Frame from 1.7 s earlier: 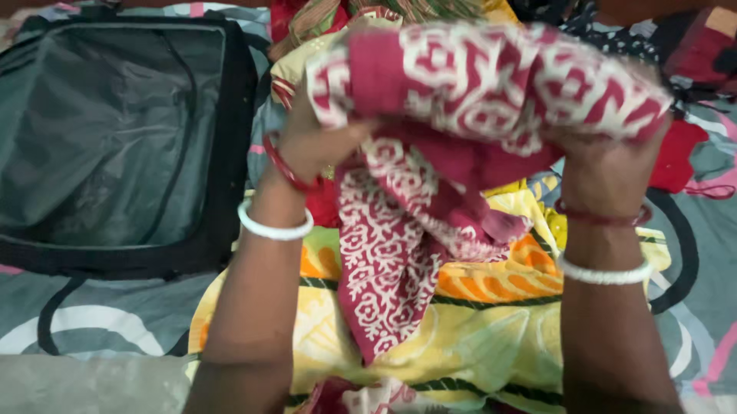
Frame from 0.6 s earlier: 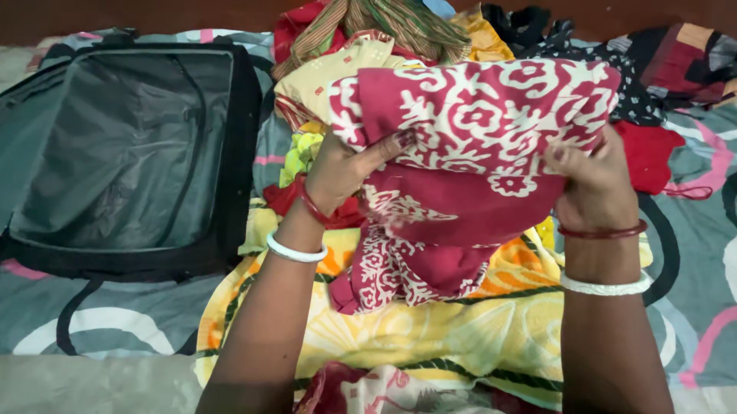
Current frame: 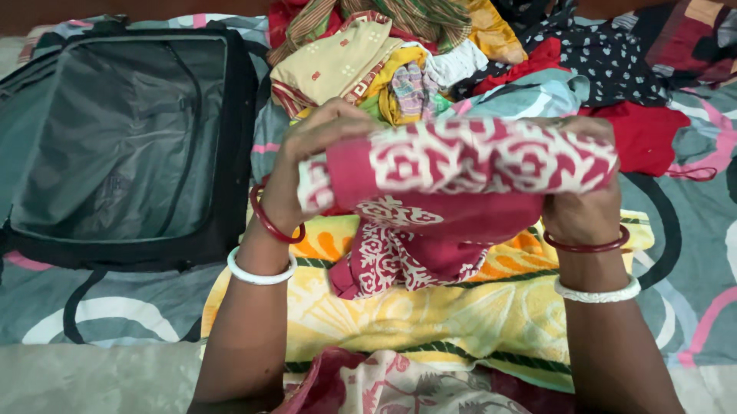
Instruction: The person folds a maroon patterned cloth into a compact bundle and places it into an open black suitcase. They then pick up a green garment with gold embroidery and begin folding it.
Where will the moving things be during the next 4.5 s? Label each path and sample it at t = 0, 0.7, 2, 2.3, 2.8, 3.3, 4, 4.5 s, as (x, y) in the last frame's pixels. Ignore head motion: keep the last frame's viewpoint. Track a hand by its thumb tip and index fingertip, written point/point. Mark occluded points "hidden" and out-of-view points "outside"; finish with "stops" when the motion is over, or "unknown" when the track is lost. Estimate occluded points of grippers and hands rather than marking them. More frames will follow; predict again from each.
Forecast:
maroon cloth with white floral pattern: (455, 178) (458, 199) (449, 183) (438, 185) (452, 182) (451, 179) (451, 198) (440, 200)
left hand: (375, 174)/(381, 131) (363, 152)/(389, 152) (385, 169)/(377, 143) (386, 166)/(369, 135) (367, 202)/(384, 168) (372, 178)/(379, 152) (321, 165)/(378, 157) (386, 195)/(382, 158)
right hand: (539, 169)/(561, 141) (557, 153)/(556, 160) (563, 152)/(518, 131) (496, 198)/(499, 151) (521, 178)/(519, 148) (509, 186)/(523, 152) (543, 185)/(525, 157) (498, 215)/(519, 156)

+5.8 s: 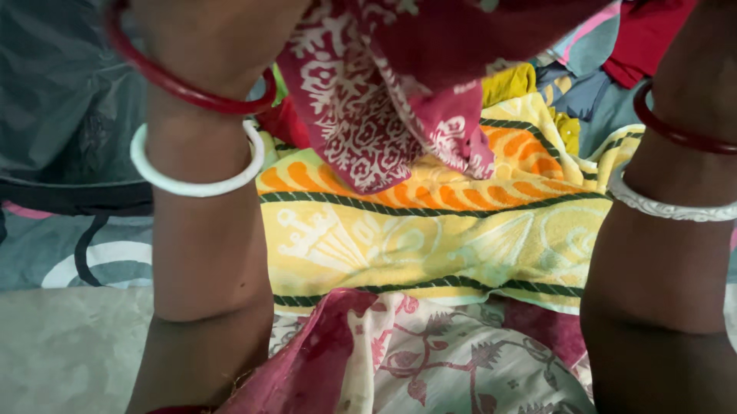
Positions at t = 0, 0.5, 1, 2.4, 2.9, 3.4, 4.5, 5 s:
maroon cloth with white floral pattern: (420, 52) (453, 60) (442, 71) (443, 29) (417, 5) (459, 12) (442, 48) (442, 62)
right hand: (663, 26)/outside (583, 29)/outside (546, 28)/outside (582, 8)/outside outside outside (598, 27)/outside (512, 86)/outside

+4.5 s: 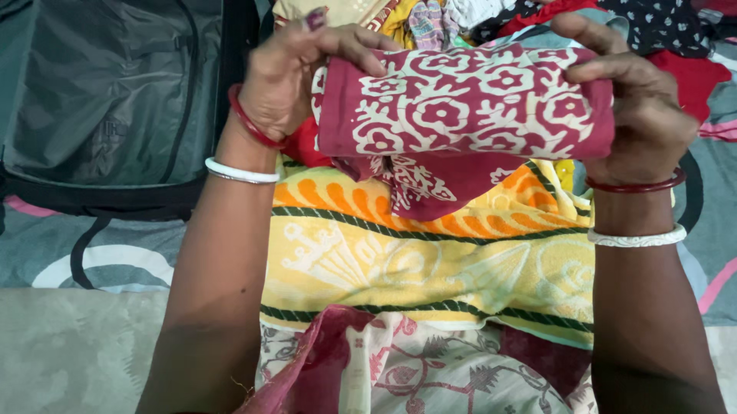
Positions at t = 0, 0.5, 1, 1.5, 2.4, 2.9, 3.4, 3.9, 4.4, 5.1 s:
maroon cloth with white floral pattern: (455, 113) (451, 121) (456, 133) (452, 95) (424, 103) (423, 101) (414, 98) (414, 96) (425, 106) (416, 114)
left hand: (330, 47)/(368, 67) (381, 108)/(408, 64) (365, 120)/(380, 95) (339, 143)/(381, 82) (379, 112)/(378, 73) (366, 94)/(368, 65) (336, 76)/(352, 48) (347, 84)/(355, 54) (360, 94)/(360, 64) (361, 101)/(362, 68)
right hand: (589, 106)/(585, 76) (513, 147)/(524, 73) (536, 122)/(554, 83) (553, 80)/(585, 45) (538, 75)/(540, 83) (548, 87)/(546, 94) (529, 71)/(523, 85) (512, 86)/(513, 91) (535, 96)/(537, 89) (512, 108)/(509, 110)

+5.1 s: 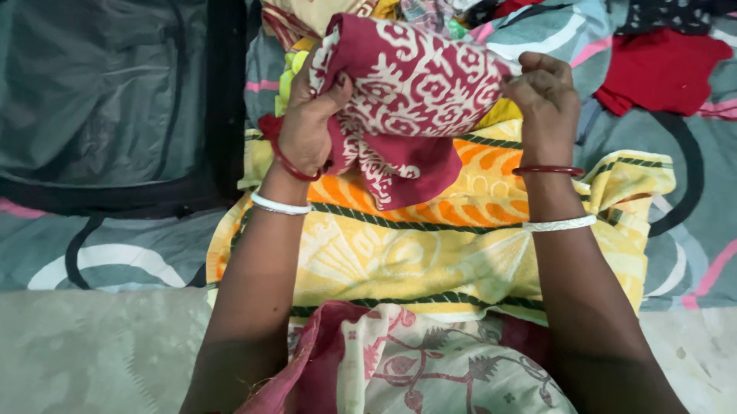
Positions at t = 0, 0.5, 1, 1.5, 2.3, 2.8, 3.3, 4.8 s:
maroon cloth with white floral pattern: (409, 92) (424, 83) (433, 92) (433, 87) (439, 87) (446, 88) (456, 80) (462, 81)
left hand: (348, 79)/(348, 43) (344, 34)/(352, 8) (376, 98)/(378, 66) (376, 87)/(372, 46) (372, 82)/(364, 45) (368, 77)/(369, 56) (390, 73)/(369, 30) (377, 94)/(380, 63)
right hand: (511, 83)/(508, 85) (512, 80)/(502, 56) (534, 63)/(522, 47) (490, 102)/(498, 67) (503, 91)/(519, 50) (537, 92)/(568, 54) (555, 93)/(589, 49) (530, 98)/(567, 54)

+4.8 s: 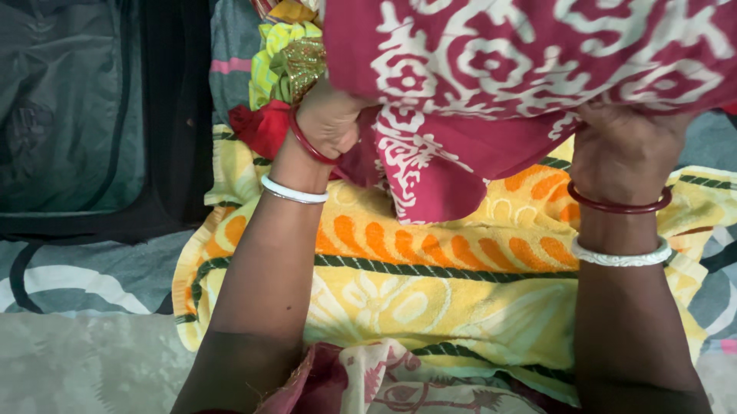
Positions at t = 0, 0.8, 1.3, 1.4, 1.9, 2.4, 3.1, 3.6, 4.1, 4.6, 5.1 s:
maroon cloth with white floral pattern: (501, 75) (494, 84) (478, 85) (478, 88) (482, 86) (464, 87) (498, 97) (474, 90) (470, 98) (474, 89) (465, 97)
left hand: (392, 87)/(397, 46) (350, 57)/(383, 40) (289, 26)/outside (323, 38)/(367, 7) (374, 74)/outside (385, 69)/(363, 13) (374, 110)/(380, 58) (364, 103)/(373, 79) (388, 134)/(396, 83) (364, 97)/(381, 54) (358, 128)/(347, 52)
right hand: (584, 99)/(643, 45) (600, 79)/(614, 40) (588, 76)/(610, 60) (597, 69)/(608, 61) (605, 72)/(581, 33) (557, 105)/(560, 54) (611, 134)/(672, 54) (555, 122)/(592, 59) (567, 123)/(585, 58) (564, 116)/(574, 49) (530, 123)/(602, 65)

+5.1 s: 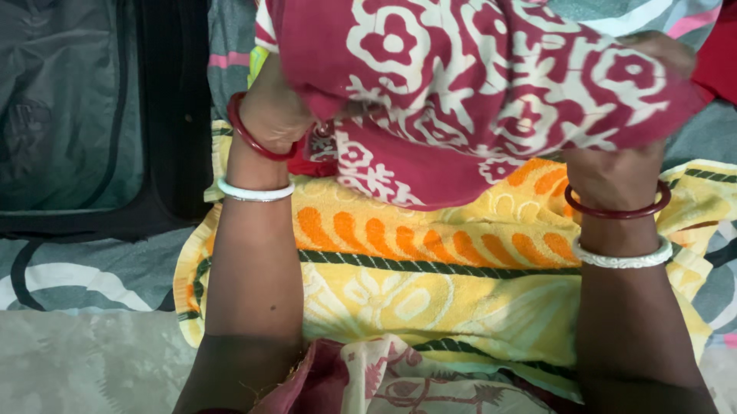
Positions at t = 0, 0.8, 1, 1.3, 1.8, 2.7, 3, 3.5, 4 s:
maroon cloth with white floral pattern: (472, 92) (457, 95) (462, 107) (453, 78) (429, 83) (430, 103) (433, 103) (456, 96) (460, 100)
left hand: (362, 122)/(351, 44) (262, 75)/outside (327, 89)/(378, 10) (378, 95)/(378, 21) (394, 98)/(368, 7) (400, 96)/(403, 47) (398, 98)/(389, 49) (376, 16)/outside (387, 25)/(366, 26)
right hand: (539, 120)/(616, 59) (562, 112)/(588, 120) (542, 129)/(561, 136) (564, 84)/(578, 76) (555, 60)/(557, 64) (520, 83)/(519, 90) (534, 78)/(554, 76) (523, 104)/(529, 44) (518, 106)/(535, 45)

